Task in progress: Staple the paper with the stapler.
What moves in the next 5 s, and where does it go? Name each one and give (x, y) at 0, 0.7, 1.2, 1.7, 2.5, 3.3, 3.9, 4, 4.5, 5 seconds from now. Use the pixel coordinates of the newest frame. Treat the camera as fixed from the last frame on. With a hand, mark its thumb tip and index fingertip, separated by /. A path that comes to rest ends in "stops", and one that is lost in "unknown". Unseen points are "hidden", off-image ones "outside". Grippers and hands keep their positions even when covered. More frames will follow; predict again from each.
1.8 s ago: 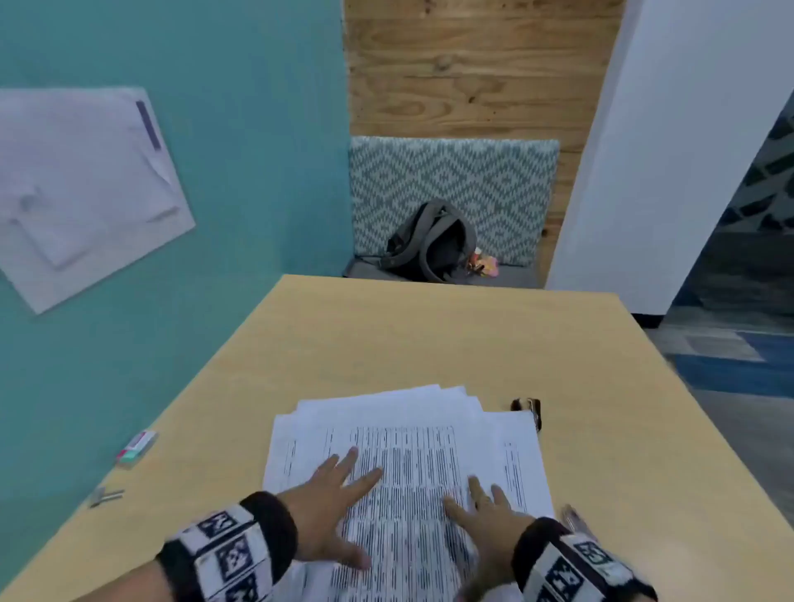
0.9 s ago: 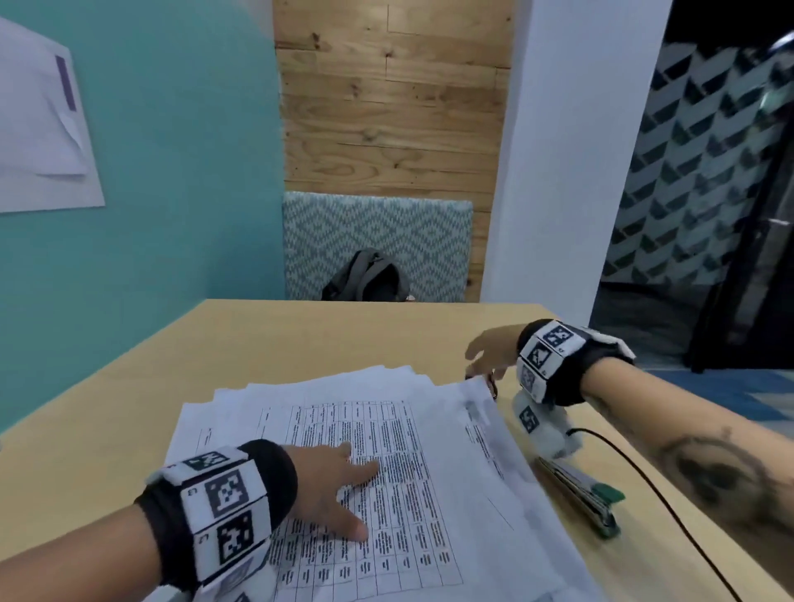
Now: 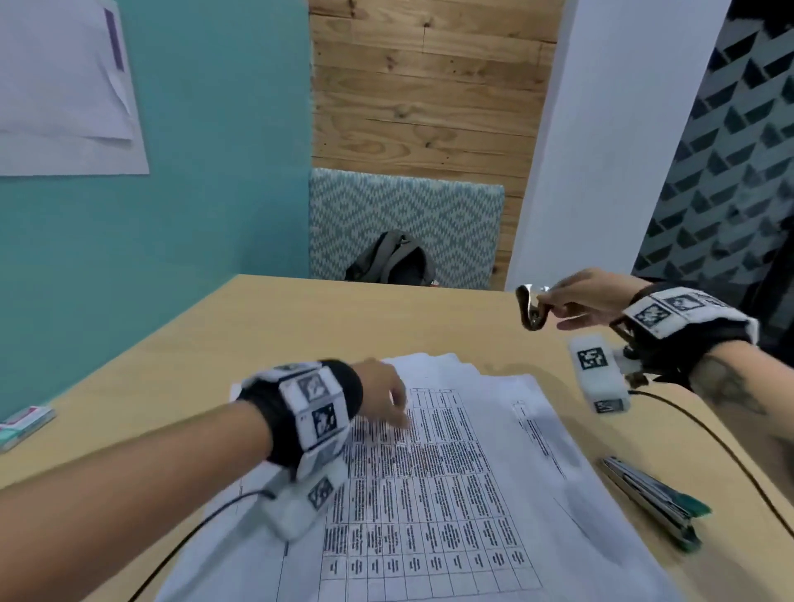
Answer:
black and metal staple remover: (532, 307) (577, 464) (536, 458) (484, 323) (420, 297) (418, 311) stops
set of printed sheets with tables: (416, 484) (391, 479) (358, 478) (380, 452) (385, 404) (401, 424) (393, 423) stops
left hand: (418, 426)/(405, 411) (431, 415)/(401, 370) (383, 403)/(380, 363) (390, 332)/(382, 321) (409, 303)/(409, 301) (402, 304)/(412, 303) (398, 313)/(412, 313) (398, 312)/(411, 311) (402, 322)/(415, 320) (407, 319)/(417, 318)
right hand: (538, 300)/(546, 308) (545, 429)/(564, 455) (498, 421)/(518, 441) (451, 307)/(465, 320) (398, 344)/(415, 296) (417, 351)/(417, 315) (413, 357)/(393, 307) (413, 359)/(388, 305) (412, 357)/(392, 312) (413, 353)/(399, 315)

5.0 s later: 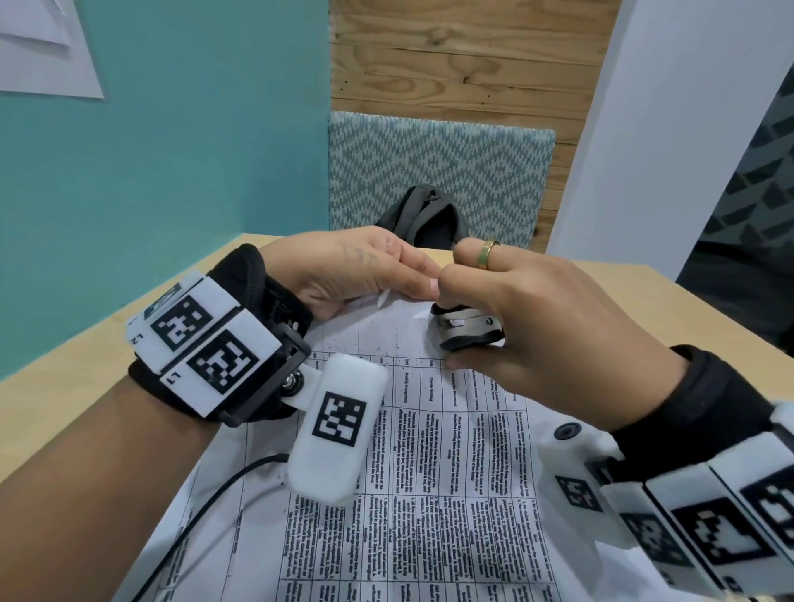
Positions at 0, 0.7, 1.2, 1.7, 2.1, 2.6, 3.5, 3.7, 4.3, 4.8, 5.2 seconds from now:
black and metal staple remover: (466, 326) (510, 288) (512, 284) (495, 308) (478, 323) (477, 329) (471, 324) (469, 330) (471, 323) (491, 306) (510, 303)
set of printed sheets with tables: (409, 499) (447, 481) (428, 477) (429, 488) (429, 496) (429, 501) (428, 498) (426, 500) (426, 497) (429, 488) (429, 484)
left hand: (438, 307)/(454, 304) (458, 311)/(484, 285) (440, 315)/(441, 301) (440, 320)/(444, 330) (449, 321)/(446, 335) (447, 328)/(453, 344) (442, 317)/(446, 337) (438, 320)/(445, 341) (440, 321)/(443, 336) (443, 335)/(453, 336) (448, 325)/(453, 330)
right hand: (448, 364)/(427, 308) (458, 345)/(485, 291) (474, 319)/(507, 288) (463, 356)/(472, 297) (470, 376)/(464, 316) (472, 374)/(472, 330) (468, 357)/(464, 314) (469, 368)/(463, 324) (463, 354)/(468, 322) (461, 339)/(459, 301) (483, 335)/(482, 298)

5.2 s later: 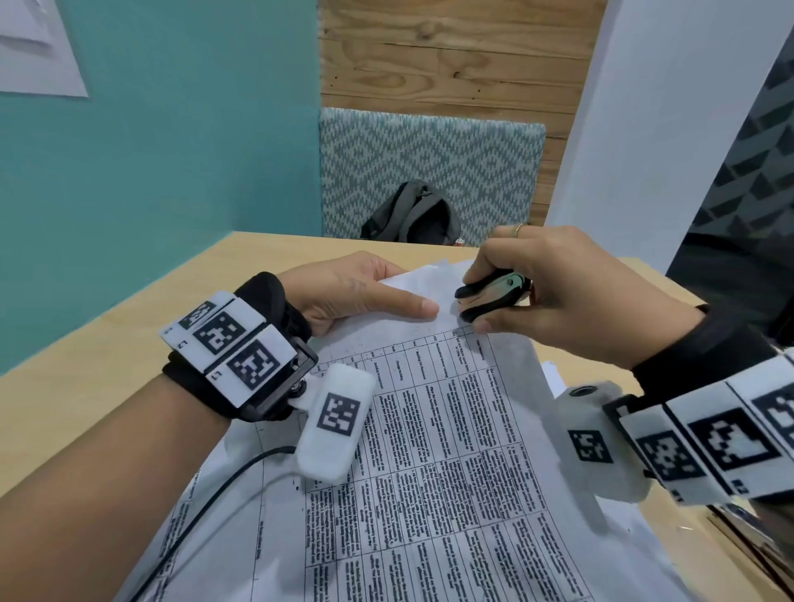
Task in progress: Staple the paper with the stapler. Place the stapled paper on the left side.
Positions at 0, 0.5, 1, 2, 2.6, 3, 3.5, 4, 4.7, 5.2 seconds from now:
black and metal staple remover: (493, 294) (569, 348) (534, 389) (587, 350) (594, 458) (643, 430) (540, 427) (466, 520) (460, 524) (573, 540)
set of printed sheets with tables: (416, 472) (396, 495) (434, 522) (447, 503) (283, 598) (461, 536) (292, 444) (138, 472) (100, 425) (100, 425)
left hand: (433, 317)/(438, 322) (408, 338)/(411, 336) (439, 331)/(450, 322) (319, 347)/(329, 309) (196, 459)/(225, 442) (360, 404)/(361, 395) (226, 318)/(212, 321) (136, 354)/(86, 337) (220, 568)/(293, 449) (505, 392)/(486, 347)
right hand: (467, 326)/(466, 290) (548, 372)/(540, 337) (545, 416)/(509, 381) (685, 396)/(553, 324) (574, 441)/(600, 480) (617, 406)/(636, 453) (530, 422)/(539, 451) (451, 520)/(463, 541) (447, 525)/(459, 543) (548, 554)/(552, 539)

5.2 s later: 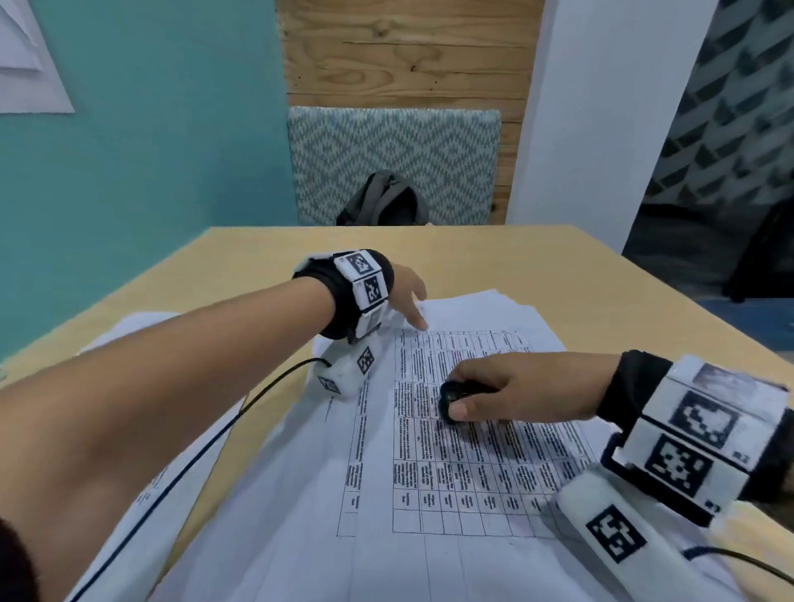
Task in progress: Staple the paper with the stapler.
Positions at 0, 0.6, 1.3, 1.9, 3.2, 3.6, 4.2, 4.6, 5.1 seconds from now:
black and metal staple remover: (460, 400) (466, 391) (567, 84) (559, 168) (463, 235) (469, 242) (477, 237) (479, 230) (487, 214)
set of printed sheets with tables: (465, 416) (467, 397) (434, 105) (415, 156) (376, 240) (377, 243) (378, 238) (384, 238) (386, 234)
left hand: (431, 322)/(422, 295) (448, 295)/(440, 291) (453, 5)/(436, 20) (427, 132)/(401, 172) (438, 211)/(452, 222) (446, 218)/(456, 220) (438, 242)/(454, 222) (450, 243)/(457, 222) (443, 231)/(457, 219)
right hand: (439, 405)/(451, 406) (445, 395)/(447, 398) (579, 83)/(549, 77) (604, 155)/(524, 176) (461, 263)/(441, 235) (465, 276)/(445, 246) (463, 262)/(467, 245) (464, 252)/(471, 237) (460, 239)/(468, 228)

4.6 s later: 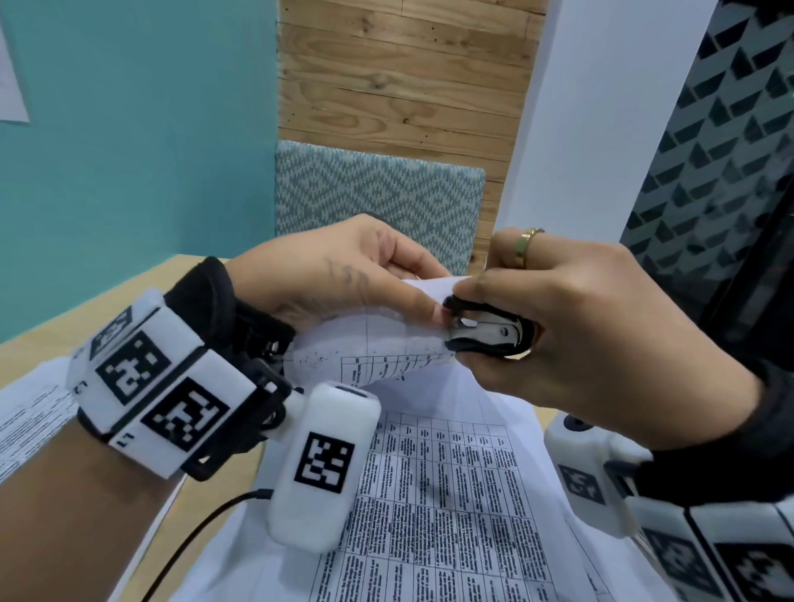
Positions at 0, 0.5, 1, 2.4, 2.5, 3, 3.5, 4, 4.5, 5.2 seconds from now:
black and metal staple remover: (489, 328) (501, 312) (522, 290) (482, 322) (477, 325) (479, 334) (476, 340) stops
set of printed sheets with tables: (378, 341) (384, 340) (403, 333) (383, 339) (384, 339) (387, 343) (383, 345) stops
left hand: (454, 342)/(459, 309) (448, 327)/(461, 308) (464, 310)/(471, 298) (435, 316)/(457, 302) (442, 323)/(458, 304) (434, 319)/(453, 312) (435, 333)/(454, 322) (435, 332)/(455, 320) (432, 328)/(456, 321) (427, 324)/(457, 321)
right hand: (470, 354)/(478, 334) (468, 340)/(476, 325) (469, 322)/(487, 304) (467, 352)/(457, 320) (465, 356)/(456, 321) (471, 364)/(458, 337) (472, 364)/(453, 342) (469, 366)/(457, 340) (469, 366)/(461, 342) (468, 361)/(464, 344)

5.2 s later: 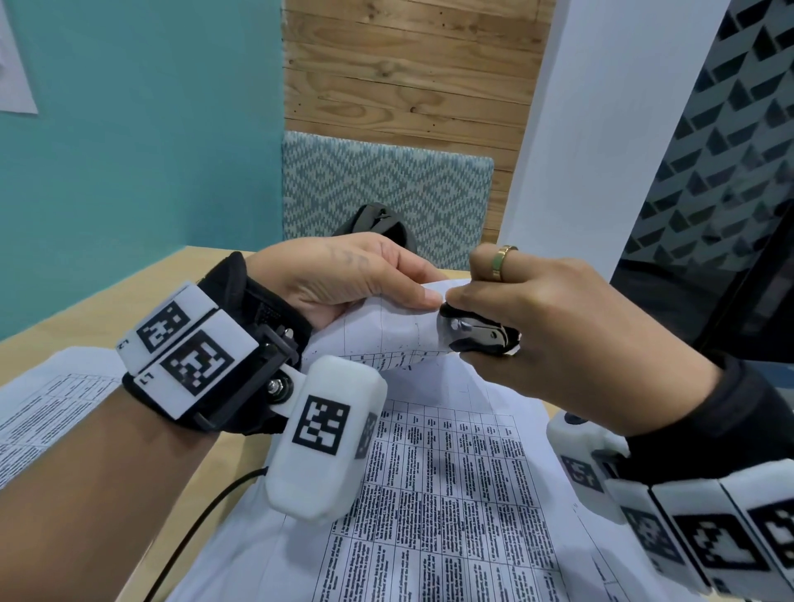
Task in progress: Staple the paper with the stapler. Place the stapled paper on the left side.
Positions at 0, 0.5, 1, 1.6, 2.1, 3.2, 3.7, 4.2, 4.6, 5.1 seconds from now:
black and metal staple remover: (479, 330) (481, 329) (520, 290) (555, 264) (555, 341) (604, 246) (640, 206) (476, 369) (492, 398) (528, 356)
set of printed sheets with tables: (387, 335) (378, 332) (405, 320) (421, 294) (426, 285) (581, 230) (450, 115) (52, 401) (30, 500) outside
left hand: (434, 312)/(465, 309) (434, 319)/(456, 308) (458, 308)/(473, 288) (446, 280)/(449, 266) (434, 274)/(424, 259) (376, 204)/(378, 184) (301, 76)/(281, 110) (23, 288)/(7, 296) (44, 367)/(8, 323) (394, 391)/(411, 361)
right hand: (475, 349)/(471, 332) (462, 350)/(477, 339) (472, 326)/(468, 286) (501, 300)/(504, 271) (529, 379)/(515, 342) (589, 275)/(563, 217) (653, 246)/(593, 182) (472, 367)/(430, 358) (474, 429)/(450, 388) (504, 369)/(494, 337)

